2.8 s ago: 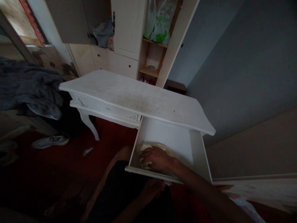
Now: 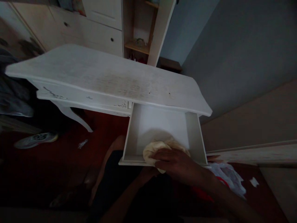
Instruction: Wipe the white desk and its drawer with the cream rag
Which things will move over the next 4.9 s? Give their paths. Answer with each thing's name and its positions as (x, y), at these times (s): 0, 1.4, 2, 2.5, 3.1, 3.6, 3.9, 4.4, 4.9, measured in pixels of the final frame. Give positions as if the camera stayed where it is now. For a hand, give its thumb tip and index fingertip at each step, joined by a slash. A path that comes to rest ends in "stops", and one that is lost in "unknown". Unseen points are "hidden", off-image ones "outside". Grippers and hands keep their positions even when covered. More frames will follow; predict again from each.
cream rag: (160, 153) (180, 124) (192, 80) (183, 73) (175, 93) stops
white desk drawer: (164, 138) (159, 142) (161, 141) (162, 141) (162, 140) (160, 141) (159, 141) (161, 140) (163, 139)
left hand: (163, 169)/(160, 169) (161, 168)/(159, 172) (158, 165)/(159, 164) (159, 165)/(160, 163) (158, 164)/(160, 163) (157, 163)/(158, 161) (156, 162)/(157, 160) (159, 168)/(161, 169) (159, 166)/(163, 166)
right hand: (161, 167)/(153, 168) (183, 115)/(178, 111) (210, 44)/(210, 34) (193, 54)/(190, 45) (180, 85)/(179, 75) (199, 94)/(204, 90) (213, 88)/(206, 93) (196, 95)/(198, 95) (203, 98)/(201, 96)

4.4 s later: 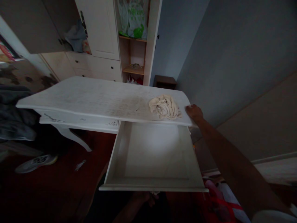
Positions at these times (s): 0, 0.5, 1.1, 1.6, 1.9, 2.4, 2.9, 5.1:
white desk drawer: (154, 158) (155, 157) (154, 155) (155, 153) (154, 149) (154, 138) (153, 130) (154, 128)
left hand: (150, 193)/(155, 196) (149, 191)/(157, 191) (153, 190)/(158, 193) (154, 184)/(156, 198) (155, 175)/(157, 185) (155, 151)/(157, 158) (153, 132)/(155, 139) unknown
right hand: (187, 107)/(190, 107) (194, 110)/(193, 108) stops

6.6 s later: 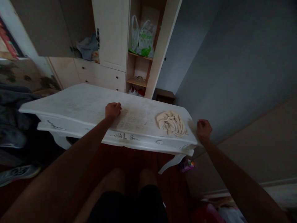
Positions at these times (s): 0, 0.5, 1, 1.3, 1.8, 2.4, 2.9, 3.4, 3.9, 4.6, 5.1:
cream rag: (170, 123) (167, 123) (165, 124) (161, 133) (135, 151) (130, 149) (170, 156) (166, 149) (130, 146) (155, 153) (180, 157)
right hand: (198, 123)/(198, 121) (161, 115)/(168, 114) (162, 123)/(165, 114) (161, 139)/(162, 126) (141, 150)/(133, 146) (132, 152)/(126, 144) (172, 161)/(168, 151) (166, 149)/(173, 141) (131, 149)/(128, 138) (149, 158)/(148, 147) (180, 160)/(182, 150)

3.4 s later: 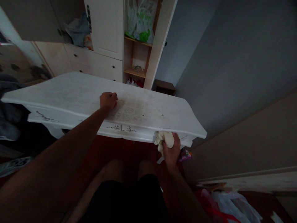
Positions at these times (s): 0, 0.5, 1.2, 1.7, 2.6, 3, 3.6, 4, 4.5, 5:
cream rag: (164, 140) (128, 137) (153, 145) (179, 148) (159, 107) (154, 109) stops
right hand: (165, 140)/(172, 132) (128, 141)/(125, 130) (148, 150)/(146, 139) (178, 151)/(180, 141) (158, 107)/(166, 97) (160, 106)/(160, 98) (181, 109)/(182, 117) (185, 117)/(194, 111) (184, 151)/(182, 145) (175, 153)/(175, 145)

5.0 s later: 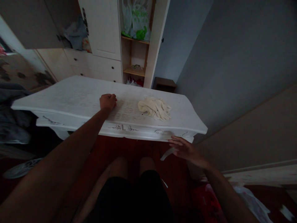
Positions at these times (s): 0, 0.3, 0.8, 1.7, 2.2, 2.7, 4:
white desk drawer: (158, 132) (158, 132) (158, 132) (158, 132) (158, 134) (159, 147) (157, 161)
right hand: (175, 149)/(174, 141) (167, 133)/(161, 137) (159, 131)/(154, 133) (157, 131)/(157, 134) (157, 137)/(157, 141) (158, 163)/(157, 170) (157, 190)/(152, 200)

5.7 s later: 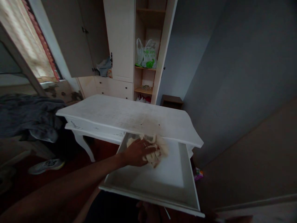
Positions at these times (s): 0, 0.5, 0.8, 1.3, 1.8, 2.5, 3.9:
cream rag: (149, 151) (138, 146) (139, 147) (157, 148) (164, 150) (165, 174) (136, 149)
white desk drawer: hidden (154, 174) (155, 174) (151, 173) (147, 174) (148, 171) (155, 177)
left hand: (149, 156)/(156, 143) (144, 148)/(140, 141) (148, 145)/(144, 140) (168, 150)/(165, 143) (175, 157)/(177, 151) (188, 200)/(182, 188) (138, 142)/(142, 139)

